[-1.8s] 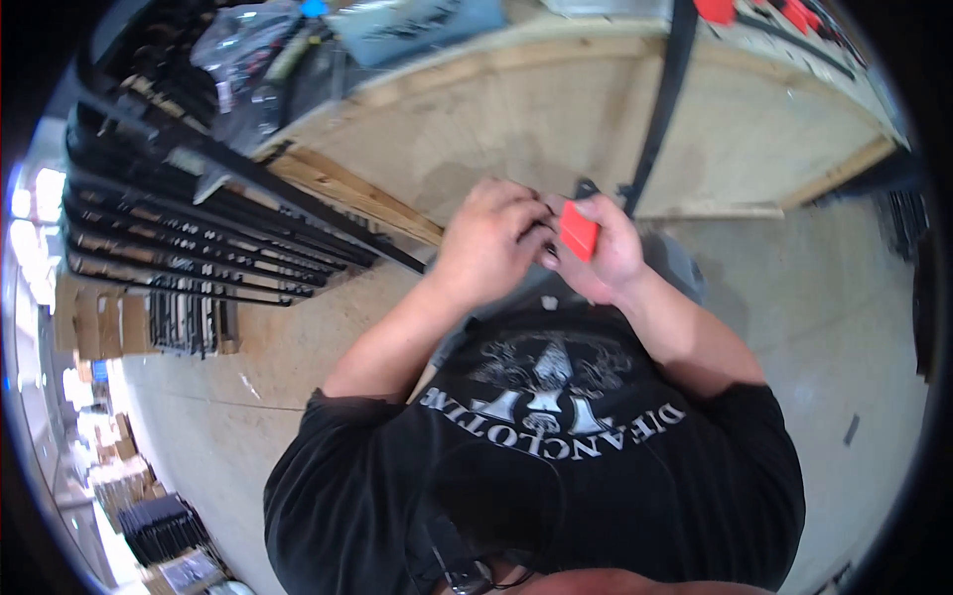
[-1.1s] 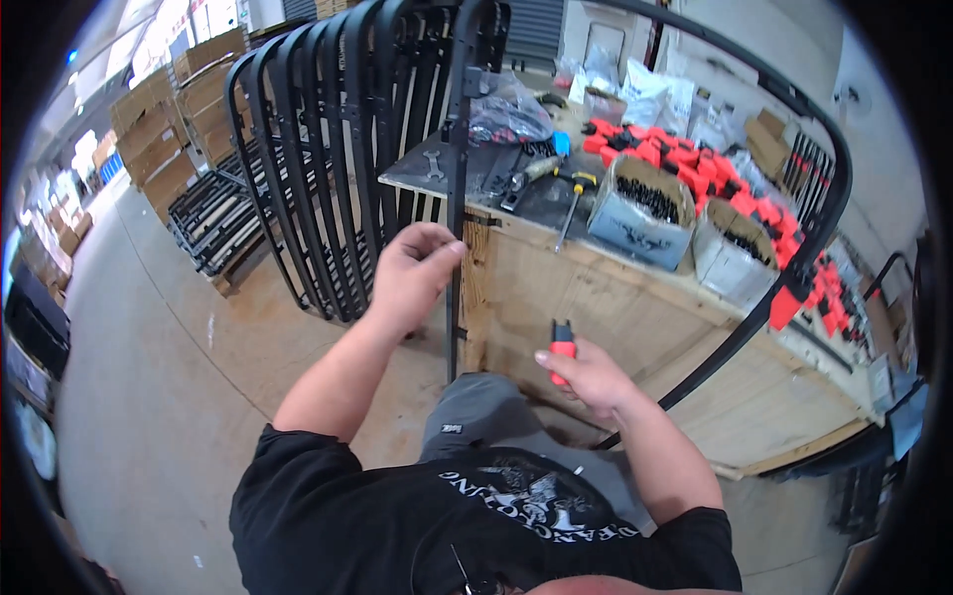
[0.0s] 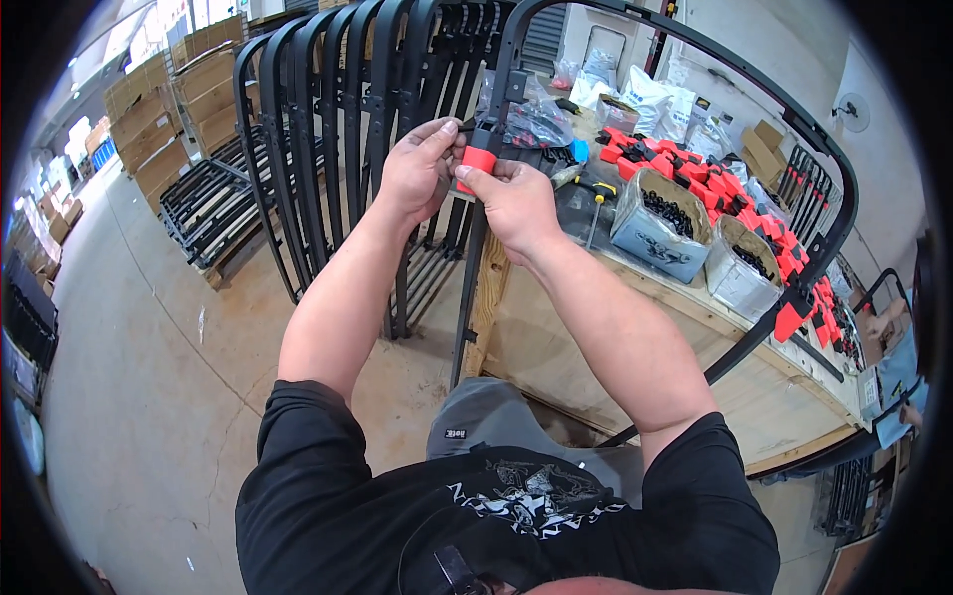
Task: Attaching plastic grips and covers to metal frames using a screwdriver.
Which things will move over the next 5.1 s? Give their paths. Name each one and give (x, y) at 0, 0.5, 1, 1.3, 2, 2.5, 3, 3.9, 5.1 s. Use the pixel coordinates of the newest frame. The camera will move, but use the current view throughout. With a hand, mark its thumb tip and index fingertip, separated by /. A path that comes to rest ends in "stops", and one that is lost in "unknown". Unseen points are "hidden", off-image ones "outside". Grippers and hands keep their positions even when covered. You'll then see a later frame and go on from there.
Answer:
left hand: (448, 124)/(458, 123) (449, 122)/(466, 125) (459, 119)/(465, 124) (459, 131)/(460, 135) (481, 145)/(457, 122) (481, 147)/(455, 125) (453, 110)/(464, 121) (451, 117)/(463, 124) (530, 274)/(544, 254)
right hand: (461, 171)/(466, 169) (462, 170)/(471, 184) (461, 174)/(473, 186) (466, 176)/(479, 188) (463, 172)/(477, 190) (461, 172)/(471, 191) (456, 168)/(471, 184) (452, 155)/(458, 193) (596, 208)/(549, 213)

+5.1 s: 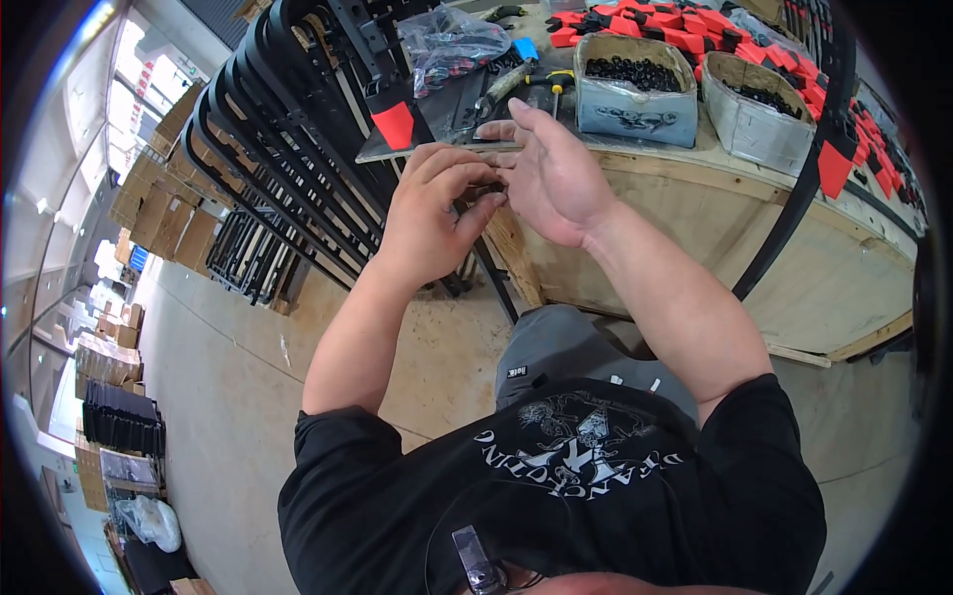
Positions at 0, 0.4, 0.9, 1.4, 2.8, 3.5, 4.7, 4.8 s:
left hand: (491, 203)/(492, 177) (483, 196)/(480, 177) (412, 120)/(352, 95) (411, 114)/(376, 90) (409, 116)/(373, 91) (405, 116)/(368, 89) (538, 88)/(498, 62) (546, 85)/(509, 67)
right hand: (523, 104)/(480, 133) (514, 131)/(494, 140) (448, 114)/(446, 106) (410, 92)/(406, 78) (406, 86)/(427, 90) (397, 79)/(416, 82) (635, 338)/(637, 338) (663, 347)/(663, 347)

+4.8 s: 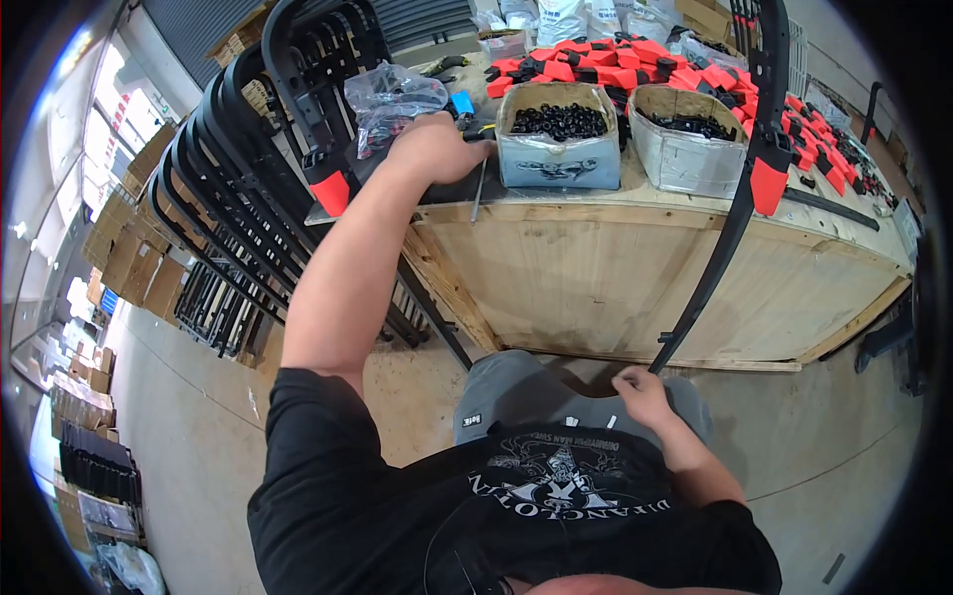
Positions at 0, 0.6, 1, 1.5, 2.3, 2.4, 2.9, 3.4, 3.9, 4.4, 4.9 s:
yellow and black T-handle screwdriver: (485, 141) (464, 141) (449, 114) outside (194, 157) (208, 147) (334, 202) (328, 204) (320, 201) (314, 193) (315, 195)
metal ratchet wrench: (457, 130) (455, 137) (438, 118) outside (345, 221) (412, 280) (414, 330) (491, 441) (476, 474) (461, 503) (407, 236)
left hand: (477, 141)/(443, 125) (462, 162)/(436, 139) (475, 142)/(433, 117) (337, 94)/(342, 23) (187, 161)/(210, 170) (201, 159)/(222, 163) (342, 190)/(341, 203) (339, 192)/(340, 205) (328, 193)/(337, 203) (329, 184)/(332, 191) (333, 186)/(334, 191)
right hand: (616, 382)/(617, 381) (631, 442)/(629, 446) (662, 407)/(661, 407) outside/(450, 35) (342, 255)/(367, 237) (399, 319)/(431, 305) (369, 336)/(426, 352) (444, 455)/(492, 479) (364, 564)/(393, 558) (430, 512)/(443, 529) (385, 246)/(417, 245)

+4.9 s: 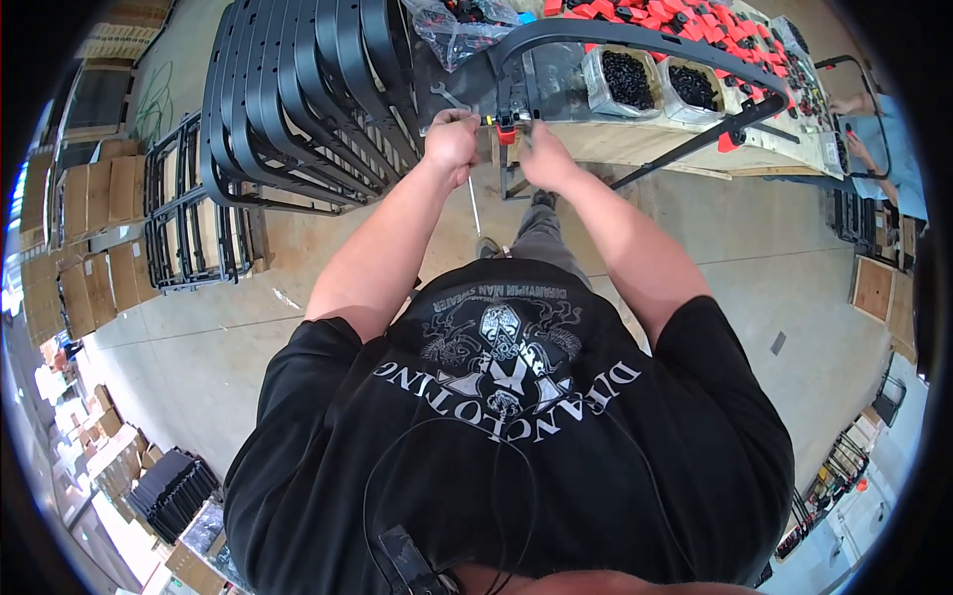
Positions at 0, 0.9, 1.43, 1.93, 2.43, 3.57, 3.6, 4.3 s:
metal ratchet wrench: (529, 138) (521, 165) (527, 183) (522, 174) (528, 173) (522, 150) (520, 147) (521, 155)
left hand: (479, 115)/(473, 116) (479, 115)/(469, 121) (480, 115)/(470, 122) (481, 116)/(470, 122) (483, 115)/(471, 122) (482, 116)/(469, 123) (483, 116)/(470, 123) (490, 151)/(477, 150)
right hand: (522, 150)/(532, 141) (506, 145)/(504, 156) (517, 137)/(521, 138) (512, 147)/(516, 150) (514, 154)/(516, 168) (514, 168)/(520, 151) (515, 168)/(522, 147) (504, 189)/(521, 184)

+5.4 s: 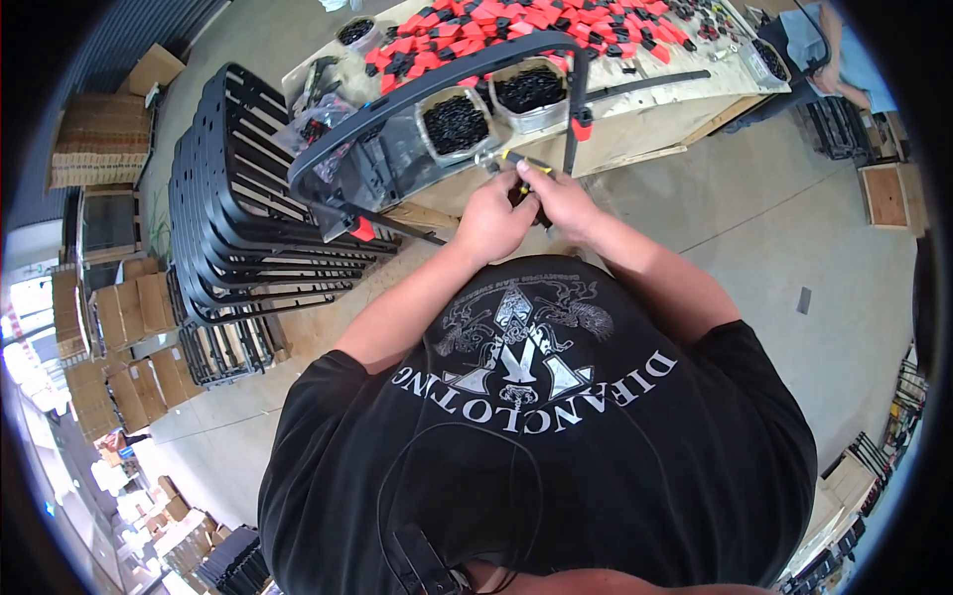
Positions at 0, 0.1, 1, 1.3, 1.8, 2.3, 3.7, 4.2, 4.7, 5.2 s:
yellow and black T-handle screwdriver: (524, 164) (576, 145) (594, 116) (590, 116) (593, 121) (601, 126) (605, 114) stops
metal ratchet wrench: (502, 171) (567, 160) (570, 167) (579, 156) (577, 152) (579, 158) (568, 109) (589, 171) (592, 173) (569, 164)
left hand: (532, 198)/(525, 186) (551, 177)/(536, 169) (582, 139)/(562, 125) (585, 128)/(586, 129) (582, 129)/(585, 132) (589, 157)/(580, 153) (584, 120)/(593, 130) (595, 159)/(588, 166) (585, 151)/(566, 145) (599, 143)/(592, 157)
right hand: (523, 164)/(509, 170) (568, 146)/(551, 149) (614, 105)/(604, 112) (607, 99)/(596, 115) (608, 107)/(599, 122) (601, 104)/(603, 132) (588, 107)/(596, 124) (589, 110)/(604, 127) (588, 109)/(597, 122) (584, 113)/(594, 122)

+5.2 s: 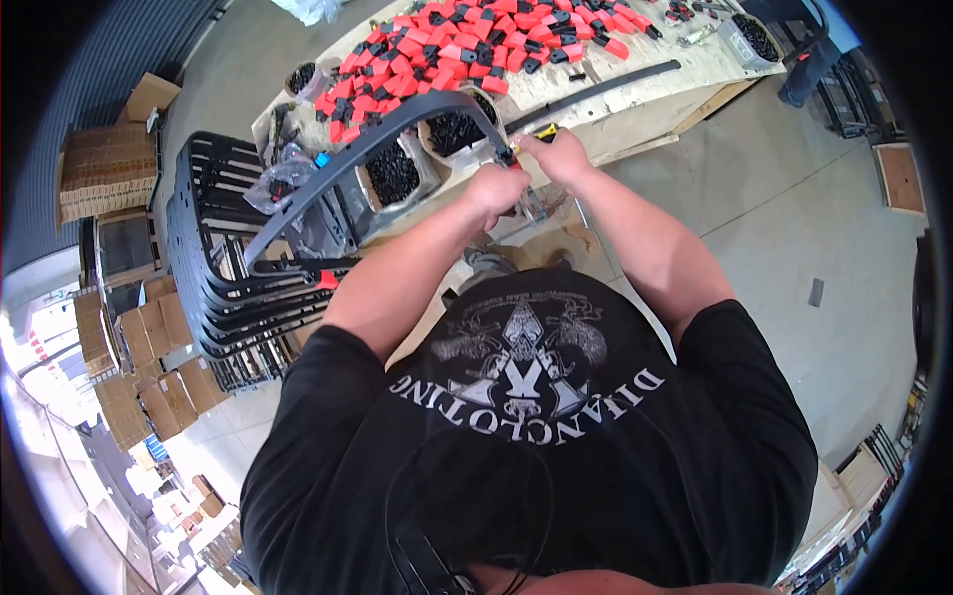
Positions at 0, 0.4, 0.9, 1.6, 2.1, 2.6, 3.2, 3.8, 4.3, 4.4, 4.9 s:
red and black plastic lever grip: (512, 162) (512, 162) (512, 162) (512, 162) (512, 162) (512, 162) (511, 163) (517, 156) (500, 173) (499, 170) (537, 160)
yellow and black T-handle screwdriver: (546, 137) (547, 136) (537, 138) (432, 205) (397, 171) (366, 195) (359, 185) (351, 174) stops
metal ratchet wrench: (496, 208) (522, 195) (431, 201) (425, 192) (390, 182) (362, 190) (368, 219) stops
black U-shaped metal frame: (350, 155) (350, 155) (350, 155) (350, 155) (350, 155) (350, 155) (359, 165) (363, 174) (345, 184) (341, 183) (374, 178)
left hand: (529, 179)/(527, 192) (530, 192)/(505, 187) (451, 207)/(441, 203) (411, 294)/(411, 287) (384, 315)/(385, 309) (375, 323)/(376, 319) (347, 266)/(338, 265) (345, 275)/(347, 283) (333, 270)/(331, 283) (324, 266)/(323, 281) (349, 264)/(330, 268)
right hand: (519, 142)/(536, 146) (545, 189)/(558, 186) (529, 149)/(535, 119) (418, 202)/(424, 195) (403, 196)/(420, 163) (365, 209)/(371, 188) (498, 187)/(529, 178) (519, 176)/(543, 186) (498, 164)/(521, 170) (496, 159)/(520, 166) (528, 176)/(545, 164)

